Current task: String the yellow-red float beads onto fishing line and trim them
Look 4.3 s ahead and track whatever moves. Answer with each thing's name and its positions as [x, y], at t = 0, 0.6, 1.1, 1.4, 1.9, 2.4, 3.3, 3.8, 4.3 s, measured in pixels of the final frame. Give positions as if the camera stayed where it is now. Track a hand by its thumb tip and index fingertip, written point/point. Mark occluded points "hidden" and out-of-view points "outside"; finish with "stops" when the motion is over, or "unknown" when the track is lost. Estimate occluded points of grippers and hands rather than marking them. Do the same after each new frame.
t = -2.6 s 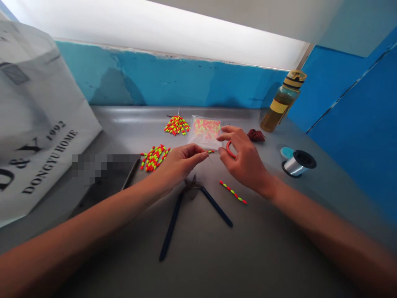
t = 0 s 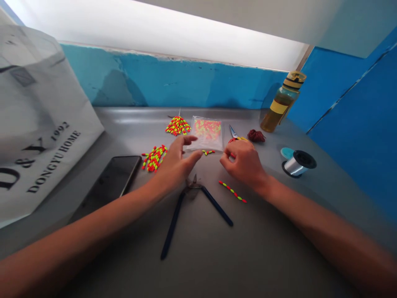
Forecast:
left hand: [200, 152]/[199, 145] [214, 162]/[210, 167] [209, 160]/[208, 161] [210, 158]/[210, 142] [209, 158]/[214, 157] [203, 165]/[214, 154] [211, 160]/[211, 165] [208, 161]/[209, 163] [208, 161]/[210, 163]
right hand: [225, 155]/[228, 162] [218, 162]/[220, 169] [225, 154]/[227, 161] [218, 161]/[220, 168] [221, 157]/[221, 164] [220, 159]/[221, 165] [227, 153]/[228, 158] [215, 160]/[215, 152] [220, 156]/[219, 141]

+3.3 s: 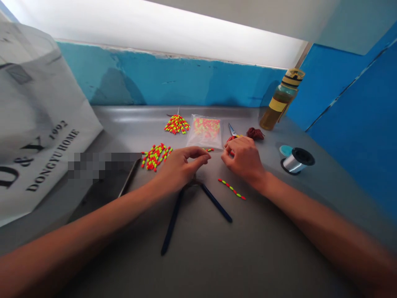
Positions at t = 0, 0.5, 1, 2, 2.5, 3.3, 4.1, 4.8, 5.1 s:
left hand: [210, 157]/[210, 163] [207, 159]/[209, 161] [207, 159]/[210, 161] [212, 156]/[213, 159] [208, 153]/[211, 147] [211, 151]/[212, 154] [213, 156]/[216, 156] [213, 153]/[214, 154] [214, 155]/[216, 158]
right hand: [226, 152]/[227, 156] [214, 158]/[214, 150] [219, 154]/[218, 139] [225, 148]/[222, 150] [216, 160]/[214, 166] [226, 142]/[222, 142] [214, 157]/[212, 156] [216, 156]/[217, 152] [215, 157]/[215, 157]

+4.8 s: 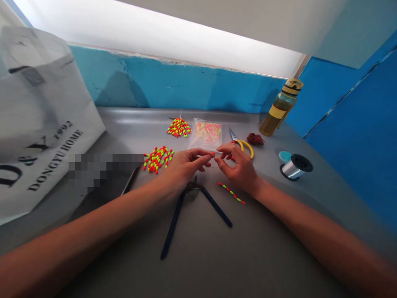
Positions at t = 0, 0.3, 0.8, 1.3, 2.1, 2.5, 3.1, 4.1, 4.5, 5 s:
left hand: [215, 157]/[216, 158] [215, 159]/[217, 162] [215, 158]/[214, 161] [214, 159]/[213, 164] [214, 158]/[212, 163] [213, 159]/[210, 163] [213, 159]/[211, 163] [213, 158]/[211, 162] [213, 159]/[211, 163] [215, 162]/[215, 167]
right hand: [218, 160]/[218, 156] [217, 161]/[217, 161] [217, 161]/[217, 160] [216, 163]/[216, 164] [219, 158]/[218, 158] [216, 161]/[216, 164] [215, 163]/[215, 164] [216, 160]/[215, 162] [216, 160]/[215, 164] [216, 162]/[214, 166]

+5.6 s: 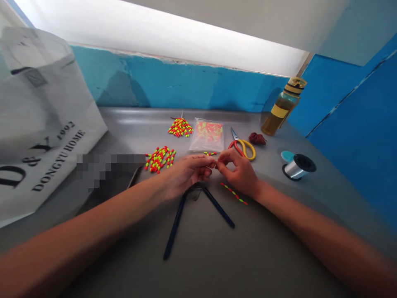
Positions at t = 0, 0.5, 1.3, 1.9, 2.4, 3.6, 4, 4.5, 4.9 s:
piece of clear fishing line: [215, 163] [213, 163] [215, 156] [214, 158] [213, 159] [213, 154] [211, 159] [214, 155] [212, 159]
left hand: [216, 162]/[216, 164] [216, 161]/[216, 163] [216, 158]/[212, 166] [214, 158]/[211, 163] [214, 158]/[211, 165] [210, 155]/[209, 162] [211, 156]/[209, 161] stops
right hand: [217, 165]/[218, 163] [214, 167]/[214, 166] [222, 153]/[218, 158] [220, 160]/[216, 163] [219, 163]/[218, 164] [217, 159]/[216, 160] [214, 165]/[210, 165] [219, 159]/[218, 160] [216, 164]/[214, 164]

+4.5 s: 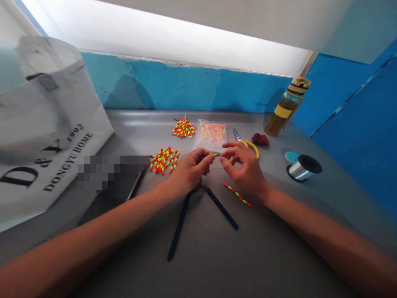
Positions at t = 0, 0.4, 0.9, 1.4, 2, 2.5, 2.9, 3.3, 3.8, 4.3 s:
left hand: [215, 157]/[212, 165] [216, 159]/[213, 166] [217, 160]/[214, 166] [215, 156]/[211, 162] [214, 155]/[212, 161] [214, 156]/[213, 161] [214, 153]/[215, 159] [212, 154]/[215, 155] [210, 154]/[213, 154] [209, 151]/[214, 151]
right hand: [223, 160]/[222, 161] [220, 165]/[217, 165] [226, 157]/[224, 159] [236, 146]/[236, 145] [218, 160]/[218, 157] [218, 162]/[217, 159] [223, 155]/[222, 156] stops

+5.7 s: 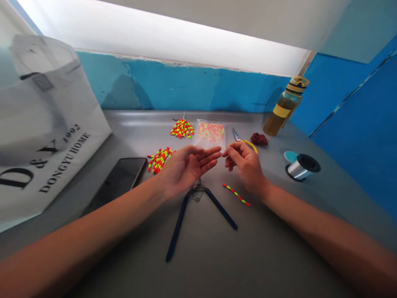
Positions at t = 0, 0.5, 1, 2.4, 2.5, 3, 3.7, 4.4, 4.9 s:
strand of yellow-red float beads: [236, 195] [236, 195] [236, 195] [229, 193] [232, 194] [231, 179] [229, 175] [227, 188] [226, 190]
piece of clear fishing line: [222, 154] [222, 154] [223, 152] [207, 164] [208, 164] [211, 160] [219, 165] [213, 168] [215, 163]
left hand: [204, 151]/[212, 150] [204, 152]/[207, 154] [205, 153]/[207, 153] [207, 152]/[206, 153] [204, 151]/[203, 151] [203, 148]/[202, 148] [222, 168]/[220, 167] [215, 157]/[211, 159] [218, 162]/[215, 163]
right hand: [227, 148]/[228, 152] [229, 146]/[231, 150] [230, 146]/[231, 150] [212, 182]/[213, 183] [214, 188]/[214, 186] [217, 170]/[219, 172] [221, 168]/[220, 161] [218, 185]/[218, 188] [217, 165]/[218, 168]

